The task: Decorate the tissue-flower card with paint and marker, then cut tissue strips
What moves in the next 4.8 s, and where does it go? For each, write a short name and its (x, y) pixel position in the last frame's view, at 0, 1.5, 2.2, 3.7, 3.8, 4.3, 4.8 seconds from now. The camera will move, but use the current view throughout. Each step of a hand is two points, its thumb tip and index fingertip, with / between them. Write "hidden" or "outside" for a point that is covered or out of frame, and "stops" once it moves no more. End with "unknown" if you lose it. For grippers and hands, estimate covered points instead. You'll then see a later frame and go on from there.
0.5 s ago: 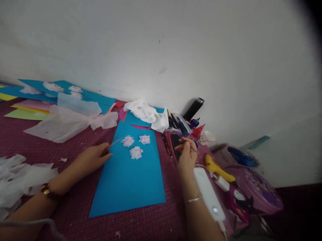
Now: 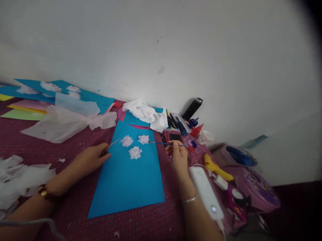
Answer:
thin blue paintbrush: (166, 143) (168, 144) (165, 142) (159, 140) (157, 140) (155, 141) (154, 140)
right hand: (156, 138)/(150, 141) (150, 142)/(145, 139) (146, 143)/(144, 142) (144, 144)/(141, 143) (144, 144)/(141, 144) (141, 145)/(139, 145) (140, 145)/(138, 145)

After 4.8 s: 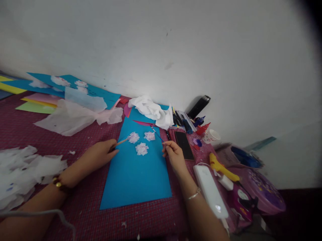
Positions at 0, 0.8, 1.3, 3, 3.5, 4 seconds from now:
thin blue paintbrush: (160, 138) (168, 134) (169, 143) (228, 143) (225, 144) (220, 139)
wooden-handled brush: (118, 144) (119, 143) (119, 146) hidden hidden (115, 150)
right hand: (146, 142)/(143, 142) (149, 144)/(150, 137) (164, 137)/(157, 139) (205, 137)/(202, 140) (197, 138)/(195, 141) (200, 138)/(197, 139)

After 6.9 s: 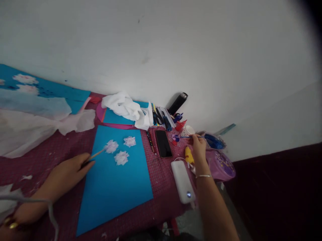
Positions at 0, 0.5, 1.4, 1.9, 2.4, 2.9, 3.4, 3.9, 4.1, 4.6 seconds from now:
thin blue paintbrush: (191, 137) (141, 143) (136, 146) (137, 146) (136, 149) stops
wooden-handled brush: (94, 156) (101, 148) (99, 149) stops
right hand: (174, 131)/(171, 133) (128, 144)/(125, 146) (123, 148)/(119, 151) (126, 147)/(122, 150) (125, 150)/(120, 153) (127, 147)/(123, 151) stops

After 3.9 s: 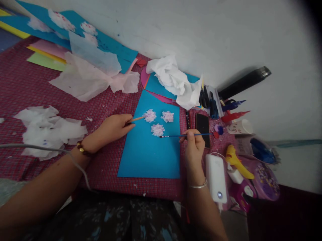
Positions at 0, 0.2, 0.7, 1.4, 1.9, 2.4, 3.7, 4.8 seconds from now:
thin blue paintbrush: (184, 135) (184, 135) (184, 134) (186, 135) (186, 133) (186, 134) (183, 136) (193, 139)
right hand: (171, 128)/(164, 132) (171, 128)/(164, 131) (170, 128)/(164, 131) (174, 129)/(167, 131) (174, 130)/(168, 129) (173, 128)/(166, 130) (168, 130)/(162, 131) (180, 135)/(172, 135)

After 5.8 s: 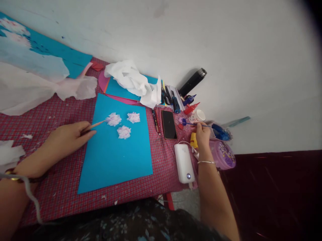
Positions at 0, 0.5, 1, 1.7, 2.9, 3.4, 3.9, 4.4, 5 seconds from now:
thin blue paintbrush: (196, 125) (185, 125) (141, 126) (134, 129) (138, 128) (141, 127) (140, 122) stops
wooden-handled brush: (94, 126) (99, 125) (101, 118) (96, 118) stops
left hand: (73, 129)/(64, 133) (74, 130)/(66, 134) (73, 126)/(69, 134) (74, 127)/(67, 134) (75, 129)/(67, 134) (75, 130)/(68, 134) (75, 130)/(68, 134) stops
right hand: (178, 119)/(176, 121) (178, 120)/(172, 122) (130, 128)/(125, 129) (127, 131)/(122, 133) (132, 131)/(127, 132) (137, 130)/(131, 130) (131, 127)/(129, 123) (130, 127)/(127, 125) (133, 127)/(130, 125)

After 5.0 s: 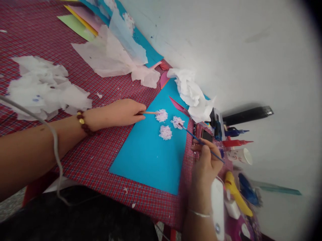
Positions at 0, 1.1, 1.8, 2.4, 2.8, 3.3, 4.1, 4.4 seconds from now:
right hand: (185, 142)/(180, 137) (184, 141)/(179, 138) (185, 139)/(178, 138) (191, 142)/(183, 140) (196, 143)/(187, 144) (195, 142)/(187, 140) (197, 144)/(185, 143) (195, 143)/(185, 142)

